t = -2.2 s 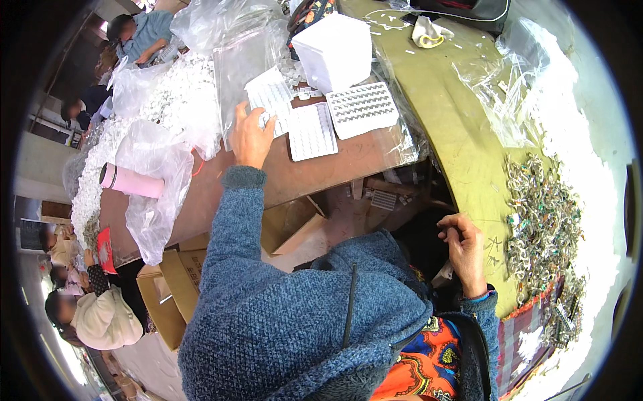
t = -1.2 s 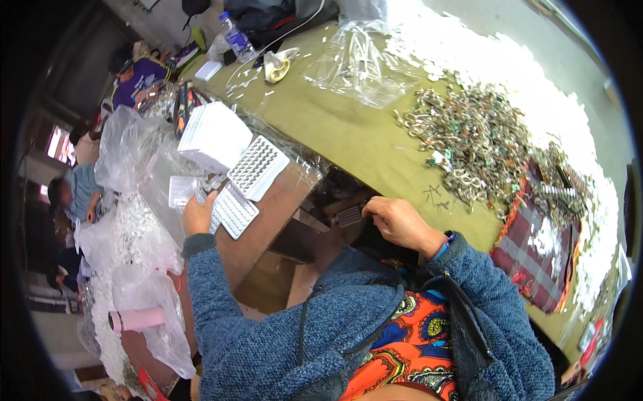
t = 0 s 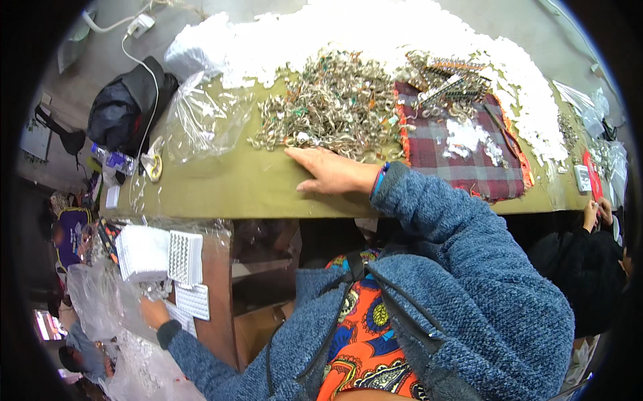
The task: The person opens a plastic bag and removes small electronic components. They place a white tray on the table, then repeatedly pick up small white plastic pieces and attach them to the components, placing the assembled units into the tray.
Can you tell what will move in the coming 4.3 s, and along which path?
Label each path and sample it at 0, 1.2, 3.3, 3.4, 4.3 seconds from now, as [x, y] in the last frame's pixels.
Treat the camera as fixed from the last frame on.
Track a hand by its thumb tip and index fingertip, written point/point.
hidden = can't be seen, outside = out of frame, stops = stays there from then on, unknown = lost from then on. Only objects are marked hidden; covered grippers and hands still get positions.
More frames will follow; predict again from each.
white plastic cell tray (initially empty): [153, 291] [122, 297] [239, 178] stops
left hand: [153, 300]/[147, 297] [135, 326]/[132, 318] [191, 257]/[166, 247] stops
right hand: [299, 189]/[286, 149] [298, 212]/[294, 206] [341, 222]/[324, 207] [341, 222]/[324, 207] unknown

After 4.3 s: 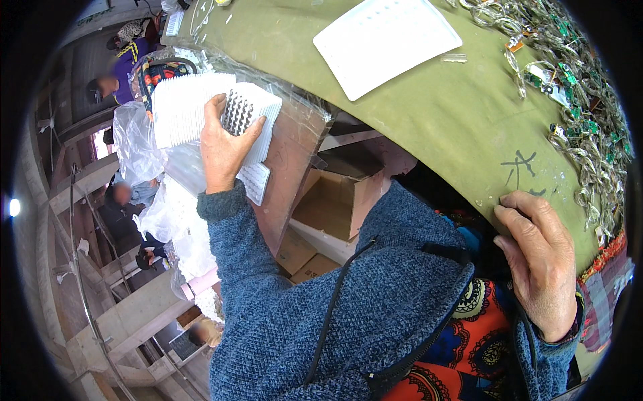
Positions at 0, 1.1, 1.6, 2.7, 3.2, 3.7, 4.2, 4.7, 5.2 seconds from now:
white plastic cell tray (initially empty): [387, 43] [387, 43] [387, 43] [387, 43] [387, 43] [387, 43] [387, 43] [387, 43] [402, 73]
white plastic cell tray (initially holding button cells): [245, 110] [246, 109] hidden [255, 97] [255, 94] [233, 120] [281, 166] [327, 174] [307, 179]

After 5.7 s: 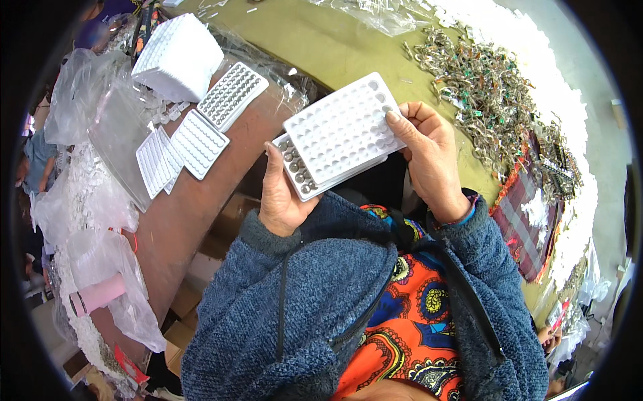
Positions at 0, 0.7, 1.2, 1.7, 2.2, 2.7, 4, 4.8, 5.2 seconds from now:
white plastic cell tray (initially empty): [345, 128] [340, 155] [346, 165] [415, 178] [486, 158] [467, 177] [483, 174] stops
white plastic cell tray (initially holding button cells): [306, 172] [341, 162] [349, 171] [397, 188] [483, 154] [461, 168] [492, 166] [151, 165] [151, 165]
left hand: [264, 143]/[313, 127] [321, 161]/[333, 141] [324, 181]/[338, 150] [394, 182]/[401, 157] [471, 148]/[479, 129] [436, 144]/[461, 147] [483, 177]/[496, 174] [255, 115]/[234, 92] [442, 187]/[449, 132]
right hand: [388, 113]/[387, 114] [383, 146]/[395, 151] [382, 146]/[377, 131] [449, 184]/[436, 171] [495, 183]/[506, 169] [478, 214]/[492, 186] [493, 199]/[513, 177] [480, 205]/[500, 181] [472, 217]/[502, 199]

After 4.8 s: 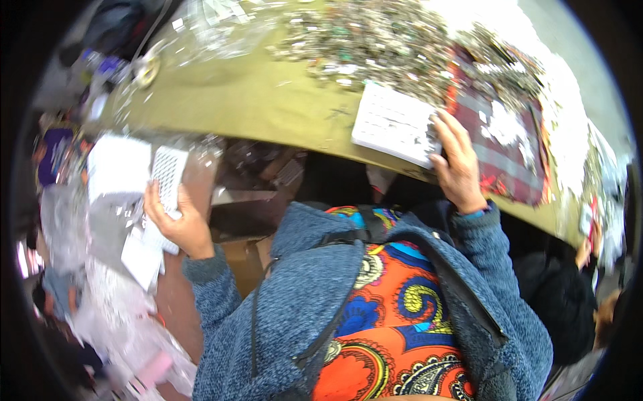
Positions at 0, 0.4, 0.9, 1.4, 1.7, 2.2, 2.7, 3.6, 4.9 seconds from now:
clear plastic bag: [221, 25] [221, 25] [221, 25] [209, 34] [203, 32] stops
small electronic component with clear straps: hidden hidden hidden hidden [273, 54] [271, 47] [423, 144] [467, 242] [470, 254]
left hand: [182, 190]/[157, 184] [372, 161]/[346, 105] [326, 106]/[320, 81] [217, 84]/[215, 74] [271, 61]/[270, 50] [273, 43]/[271, 47] [407, 147]/[410, 139] [424, 233]/[437, 226] [480, 276]/[464, 269]
right hand: [432, 155]/[436, 119] [423, 174]/[447, 137] [434, 167]/[454, 135] [443, 163]/[447, 145] [446, 162]/[453, 141] [453, 159]/[457, 142] [432, 146]/[428, 118] [476, 232]/[479, 230] [487, 294]/[490, 285]

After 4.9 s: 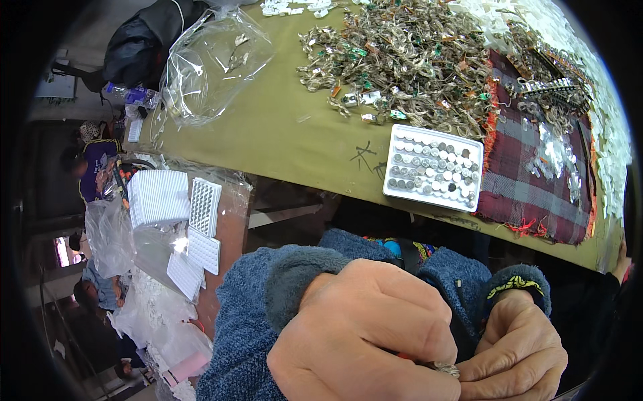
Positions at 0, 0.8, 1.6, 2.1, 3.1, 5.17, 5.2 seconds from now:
small electronic component with clear straps: [445, 370] [446, 372] [442, 193] [497, 186] [515, 172] [507, 170] [507, 170]
left hand: [437, 400]/[427, 387] [446, 385]/[415, 378] [423, 179]/[430, 195] [448, 211]/[450, 184] [313, 89]/[312, 61] [356, 18]/[342, 9] [353, 16]/[342, 7]
right hand: outside outside [444, 193]/[442, 167] [501, 178]/[498, 161] [516, 173]/[517, 172] [505, 172]/[508, 170] [505, 172]/[508, 170]

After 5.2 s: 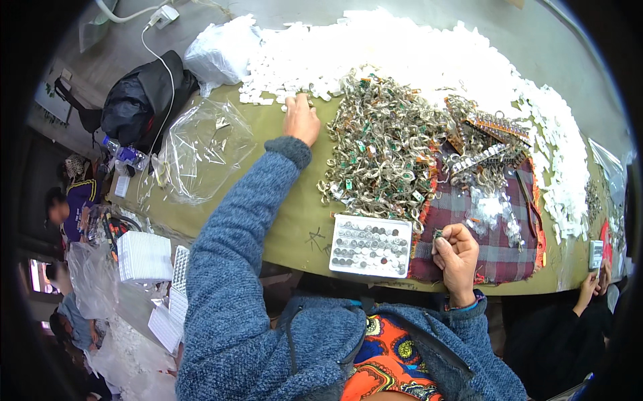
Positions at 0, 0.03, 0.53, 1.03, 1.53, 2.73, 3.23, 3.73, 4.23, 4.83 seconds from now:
clear plastic bag: [206, 148] [206, 148] [206, 148] [206, 148] [206, 148] [206, 148] [206, 148] [206, 148] [206, 148] [190, 148]
small electronic component with clear straps: [439, 236] [439, 235] [437, 230] [456, 236] stops
bunch of small white plastic pieces: [387, 48] [387, 48] [387, 48] [387, 48] [387, 48] [327, 46] [292, 116] [292, 143] [284, 163] [284, 163]
left hand: [316, 109]/[306, 99] [314, 106]/[306, 97] [319, 114]/[317, 112] [300, 150]/[297, 140] [344, 86]/[302, 55] [334, 30]/[324, 15] [293, 122]/[267, 103] [308, 192]/[263, 144] [219, 195]/[218, 180] [212, 172]/[214, 170]
right hand: [437, 238]/[440, 235] [437, 238]/[440, 235] [437, 235]/[439, 228] [459, 204]/[462, 190] [401, 68]/[425, 35] [343, 12]/[329, 9] [279, 103]/[283, 92] [300, 123]/[286, 99] [301, 129]/[276, 100] [279, 122]/[278, 99]

